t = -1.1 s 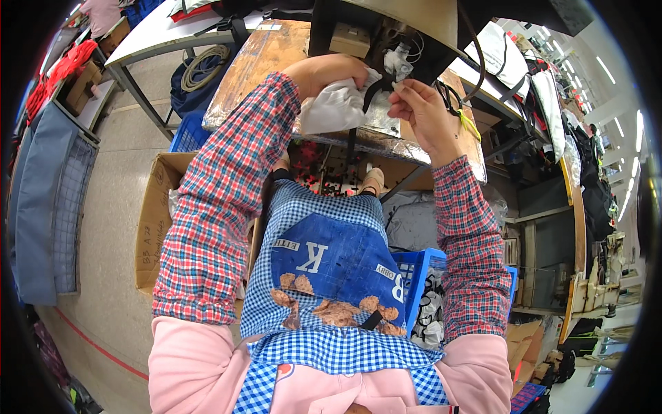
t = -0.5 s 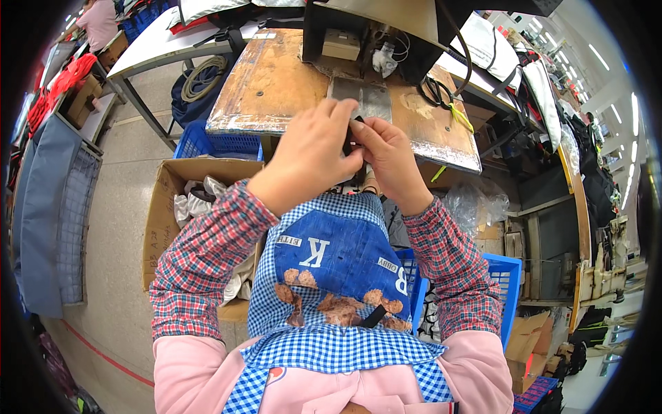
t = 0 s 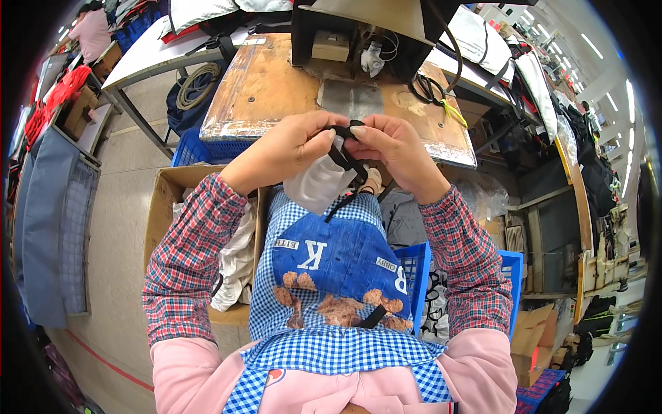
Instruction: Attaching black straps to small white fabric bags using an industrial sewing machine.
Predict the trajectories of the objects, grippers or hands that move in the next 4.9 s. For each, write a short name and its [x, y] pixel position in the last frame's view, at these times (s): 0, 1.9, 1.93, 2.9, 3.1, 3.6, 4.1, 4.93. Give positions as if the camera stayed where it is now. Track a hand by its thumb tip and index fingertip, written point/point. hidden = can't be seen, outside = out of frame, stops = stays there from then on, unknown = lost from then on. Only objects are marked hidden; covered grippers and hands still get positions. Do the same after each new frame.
white fabric bag with black strap: [322, 177] [359, 126] [359, 126] [361, 125] [361, 125] [361, 125] [346, 132] [340, 116]
left hand: [333, 135]/[338, 131] [359, 80]/[363, 88] [359, 80]/[363, 88] [359, 80]/[366, 91] [358, 79]/[365, 89] [359, 80]/[365, 92] [349, 83]/[353, 93] [351, 72]/[350, 81]
right hand: [360, 126]/[352, 134] [381, 80]/[378, 83] [381, 80]/[379, 83] [382, 80]/[379, 83] [382, 79]/[380, 83] [386, 77]/[382, 82] [403, 105]/[398, 110] [424, 190]/[420, 189]

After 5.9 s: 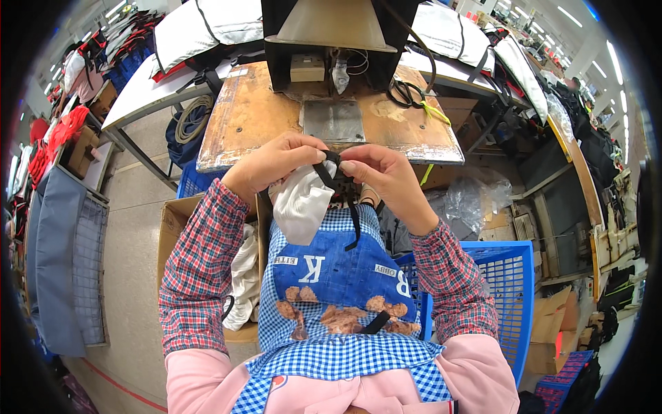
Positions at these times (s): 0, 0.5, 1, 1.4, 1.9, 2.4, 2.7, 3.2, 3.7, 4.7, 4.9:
white fabric bag with black strap: [305, 199] [310, 199] [318, 173] [324, 146] [329, 138] [427, 211] hidden hidden hidden hidden hidden
white fabric bag with black strap: hidden hidden hidden hidden hidden hidden hidden [240, 260] [278, 240] [305, 276] [303, 280]
left hand: [319, 154]/[327, 163] [320, 154]/[324, 166] [318, 131]/[323, 132] [316, 100]/[321, 109] [319, 93]/[324, 103] [407, 191]/[414, 166] [420, 320]/[437, 296] [237, 269]/[231, 261] [271, 272]/[274, 261] [304, 255]/[297, 254] [304, 260]/[300, 259]
right hand: [351, 164]/[345, 158] [357, 162]/[355, 159] [352, 132]/[345, 138] [347, 103]/[342, 110] [351, 94]/[345, 101] [375, 183]/[370, 185] [392, 203]/[386, 209] [393, 202]/[386, 196] [300, 230]/[298, 219] [320, 256]/[313, 244] [320, 255]/[310, 234]

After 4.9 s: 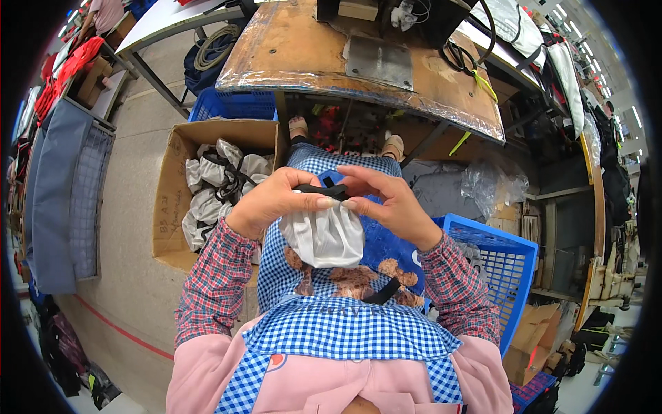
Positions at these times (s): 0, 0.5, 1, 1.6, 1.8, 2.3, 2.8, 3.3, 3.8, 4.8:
white fabric bag with black strap: [324, 228] [327, 219] [319, 219] [336, 98] [345, 73] [359, 56] [363, 55] [358, 59] [353, 86] [332, 131]
left hand: [329, 204]/[324, 202] [332, 204]/[334, 192] [331, 197]/[339, 188] [351, 74]/[358, 74] [350, 60]/[354, 52] [361, 44]/[374, 35] [366, 40]/[378, 33] [357, 50]/[366, 38] [363, 71]/[365, 69] [373, 87]/[370, 95]
right hand: [349, 202]/[341, 176] [357, 187]/[356, 179] [371, 194]/[354, 177] [395, 79]/[395, 76] [401, 56]/[398, 56] [406, 39]/[401, 40] [409, 38]/[403, 41] [412, 37]/[406, 38] [397, 58]/[387, 63] [394, 83]/[382, 90]

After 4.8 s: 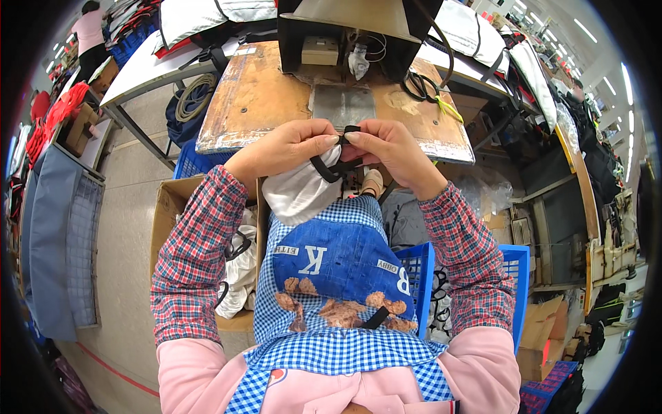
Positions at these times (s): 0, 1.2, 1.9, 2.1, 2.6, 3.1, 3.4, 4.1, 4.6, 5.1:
white fabric bag with black strap: [303, 186] [328, 126] [333, 128] [333, 126] [331, 127] [312, 136] [319, 123] [324, 135] [369, 202] [368, 217]
left hand: [334, 142]/[334, 148] [349, 85]/[343, 85] [347, 81]/[345, 84] unknown
right hand: [354, 133]/[345, 141] [369, 84]/[362, 88] [369, 83]/[362, 88] [370, 82]/[363, 87] [379, 78]/[371, 84] [383, 159]/[385, 164] [387, 164]/[387, 160] [391, 157]/[392, 151] [382, 173]/[369, 153] [372, 182]/[371, 163]

